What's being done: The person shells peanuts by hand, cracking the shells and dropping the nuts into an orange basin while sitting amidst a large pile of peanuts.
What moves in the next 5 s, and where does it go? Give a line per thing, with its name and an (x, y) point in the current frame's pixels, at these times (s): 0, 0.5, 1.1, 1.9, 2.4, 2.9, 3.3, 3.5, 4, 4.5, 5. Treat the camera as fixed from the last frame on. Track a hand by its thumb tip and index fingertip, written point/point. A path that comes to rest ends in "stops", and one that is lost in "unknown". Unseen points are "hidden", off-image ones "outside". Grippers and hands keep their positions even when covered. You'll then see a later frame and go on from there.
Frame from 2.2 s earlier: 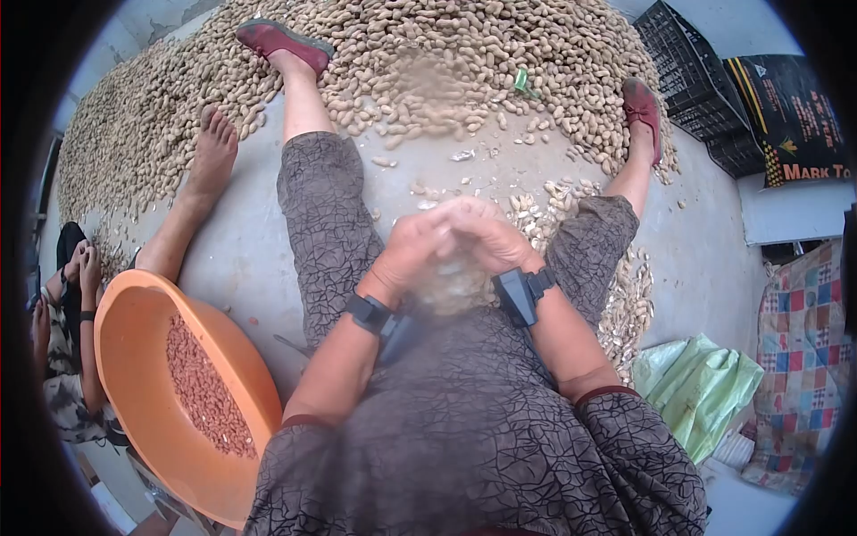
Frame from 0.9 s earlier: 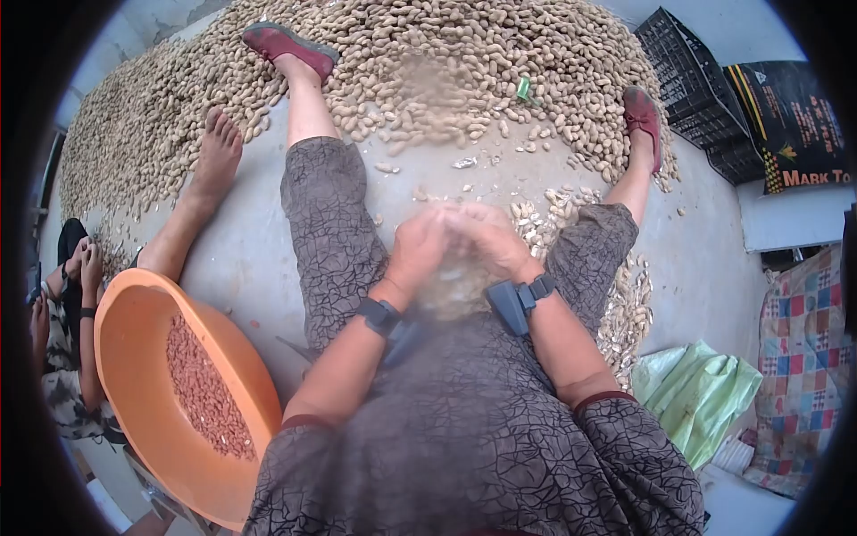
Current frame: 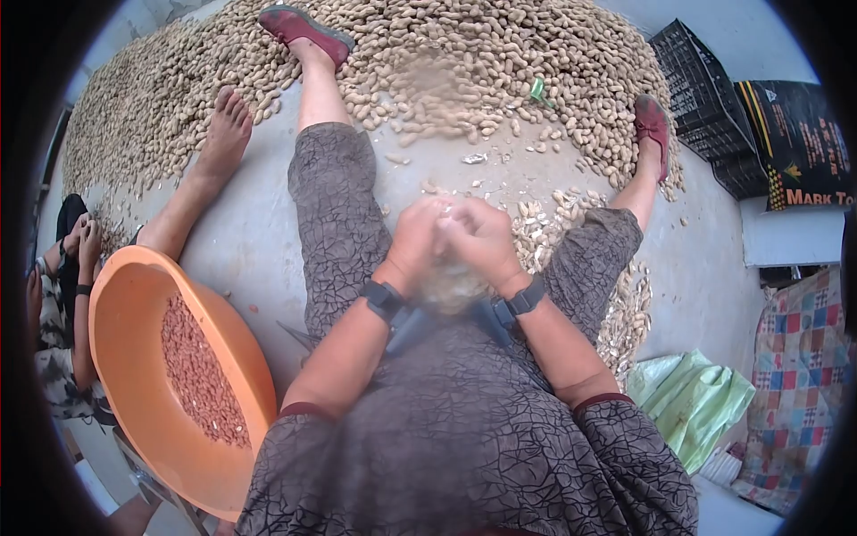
peanut in shell: (446, 214) (452, 211) (472, 203) hidden hidden hidden hidden hidden hidden hidden hidden
peanut in shell: hidden hidden hidden (477, 129) (452, 161) (474, 158) (472, 162) (474, 163) hidden hidden hidden
left hand: (440, 207)/(455, 208) (442, 199)/(459, 202) (450, 192)/(461, 205) (428, 154)/(440, 148) (439, 148)/(450, 159) (467, 163)/(480, 164) (468, 172)/(481, 164) (472, 176)/(485, 165) (474, 174)/(486, 170) (474, 178)/(485, 161) (467, 159)/(481, 162)
right hand: (442, 220)/(450, 225) (463, 212)/(455, 210) (463, 198)/(467, 196) (466, 136)/(479, 135) (458, 160)/(462, 156) (472, 161)/(468, 152) (467, 161)/(458, 158) (469, 162)/(461, 161) (470, 161)/(463, 165) (465, 162)/(458, 160) (470, 154)/(462, 163)

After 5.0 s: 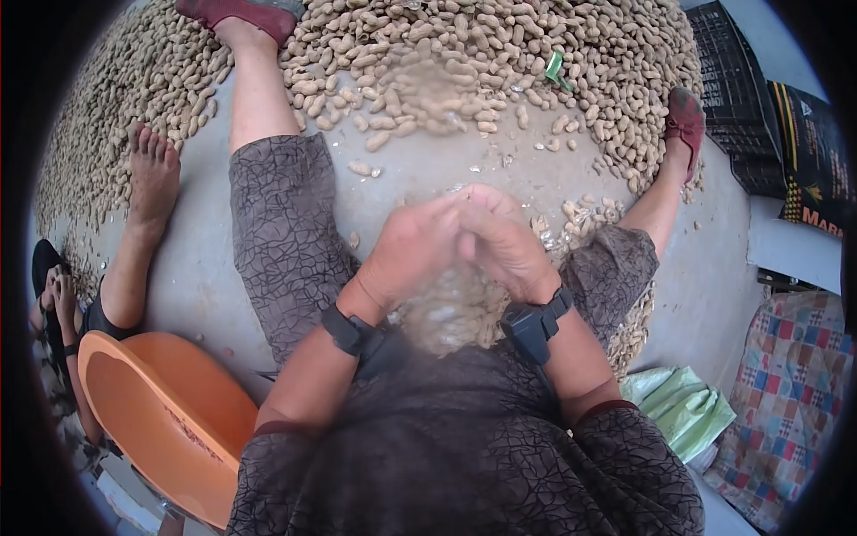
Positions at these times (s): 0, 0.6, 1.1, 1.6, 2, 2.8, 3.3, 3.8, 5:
peanut in shell: hidden hidden (553, 149) (553, 149) (553, 149) (548, 151) (442, 214) (455, 237) (473, 315)
left hand: (457, 213)/(477, 203) (442, 211)/(463, 196) (432, 211)/(454, 197) (434, 199)/(452, 201) (436, 200)/(456, 201) (428, 198)/(441, 205) (442, 200)/(459, 222) (436, 211)/(455, 240) (433, 269)/(458, 264)
right hand: (461, 203)/(449, 210) (453, 205)/(443, 210) (444, 207)/(436, 214) (437, 230)/(440, 225) (437, 239)/(455, 227) (545, 155)/(549, 146) (451, 218)/(454, 208) (458, 228)/(464, 231) (476, 250)/(475, 240)

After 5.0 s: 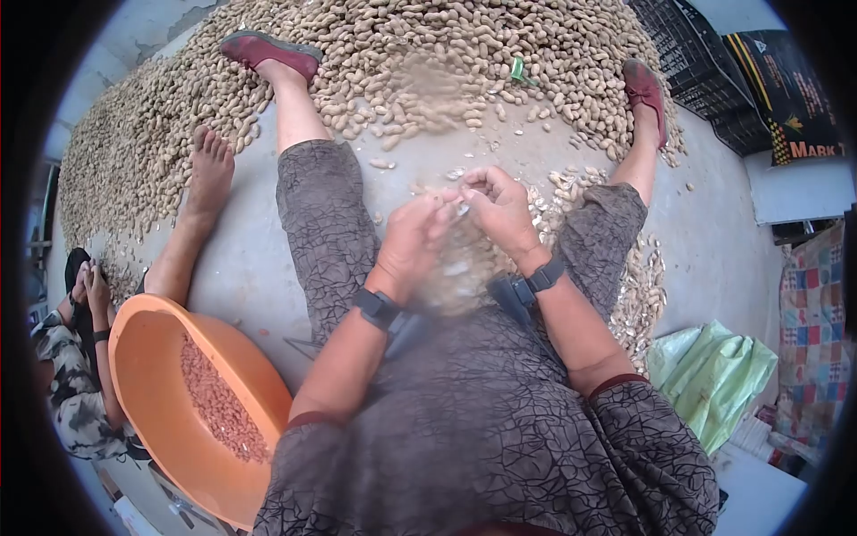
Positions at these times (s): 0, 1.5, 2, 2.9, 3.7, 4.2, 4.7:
peanut in shell: hidden hidden hidden hidden (467, 119) (481, 132) (439, 189)
left hand: (434, 198)/(454, 197) (442, 209)/(458, 218) (440, 206)/(451, 202) (430, 201)/(444, 208) (428, 197)/(439, 197) stops
right hand: (466, 186)/(466, 184) (435, 223)/(432, 214) (447, 207)/(444, 216) (432, 220)/(443, 220) (468, 128)/(471, 117) (475, 136)/(479, 130) (436, 192)/(441, 191)

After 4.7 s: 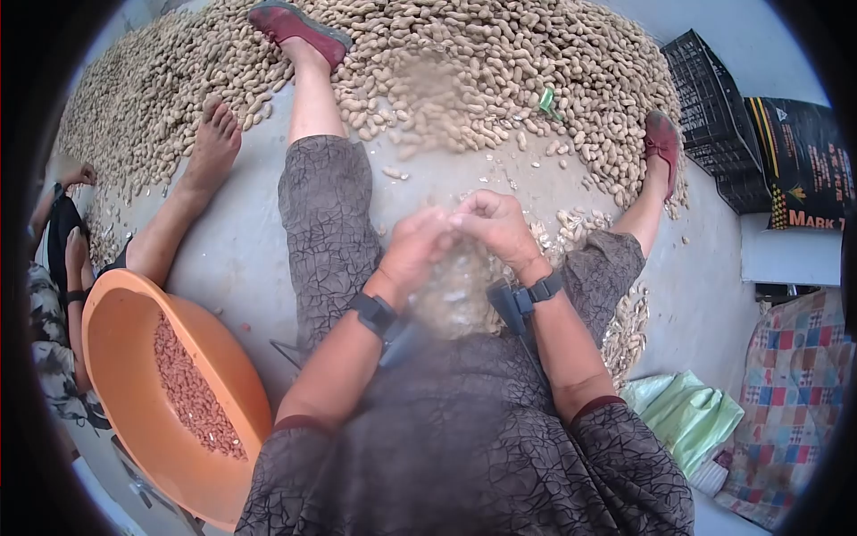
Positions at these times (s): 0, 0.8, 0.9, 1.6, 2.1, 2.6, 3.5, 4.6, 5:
peanut in shell: (455, 216) hidden hidden hidden (464, 243) (460, 240) (480, 235) hidden hidden
left hand: (441, 214)/(453, 220) (465, 237)/(476, 224) (468, 239)/(479, 224) (466, 240)/(480, 237) (458, 238)/(476, 224) (461, 240)/(476, 220) (467, 241)/(483, 232) (473, 250)/(484, 244) (470, 253)/(490, 233)
right hand: (454, 219)/(458, 218) (461, 238)/(445, 235) (460, 241)/(444, 235) (464, 240)/(451, 239) (477, 238)/(445, 235) (469, 236)/(449, 229) (460, 242)/(463, 224) (468, 238)/(454, 238) (471, 246)/(445, 244)

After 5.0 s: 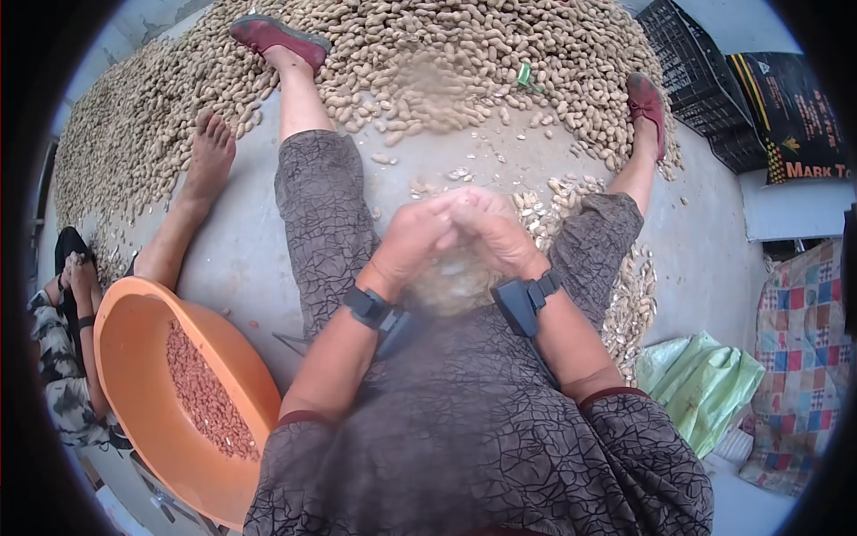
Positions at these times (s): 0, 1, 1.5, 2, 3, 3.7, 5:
peanut in shell: (382, 158) (382, 158) (382, 158) (382, 158) (382, 158) (382, 158) (438, 200)
left hand: (455, 214)/(475, 196) (445, 205)/(459, 211) (446, 198)/(456, 197) (441, 201)/(454, 198) (437, 195)/(453, 205) (376, 177)/(386, 178) (444, 192)/(458, 194)
right hand: (454, 204)/(431, 208) (434, 221)/(427, 216) (459, 201)/(449, 214) (456, 203)/(449, 213) (451, 216)/(452, 212) (395, 162)/(400, 151) (449, 199)/(442, 206)

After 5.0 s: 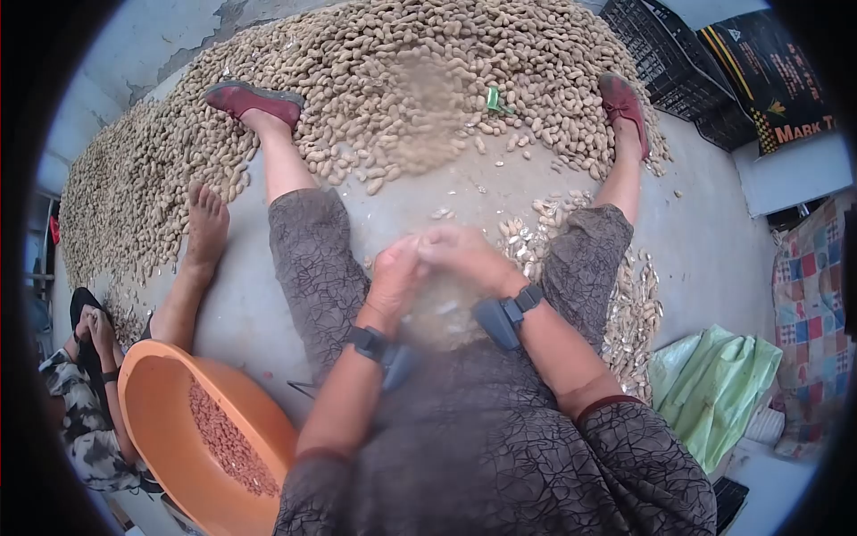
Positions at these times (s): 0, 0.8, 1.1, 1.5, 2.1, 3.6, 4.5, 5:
left hand: (420, 239)/(435, 238) (436, 253)/(453, 260) (424, 248)/(439, 245) (427, 252)/(438, 241) (418, 245)/(435, 242) (426, 248)/(432, 260) (415, 241)/(431, 245) (411, 236)/(426, 253)
right hand: (423, 247)/(419, 253) (436, 250)/(428, 261) (437, 241)/(429, 259) (433, 250)/(429, 258) (437, 251)/(438, 262) (434, 253)/(435, 259) (432, 257)/(422, 259) (432, 259)/(428, 251)

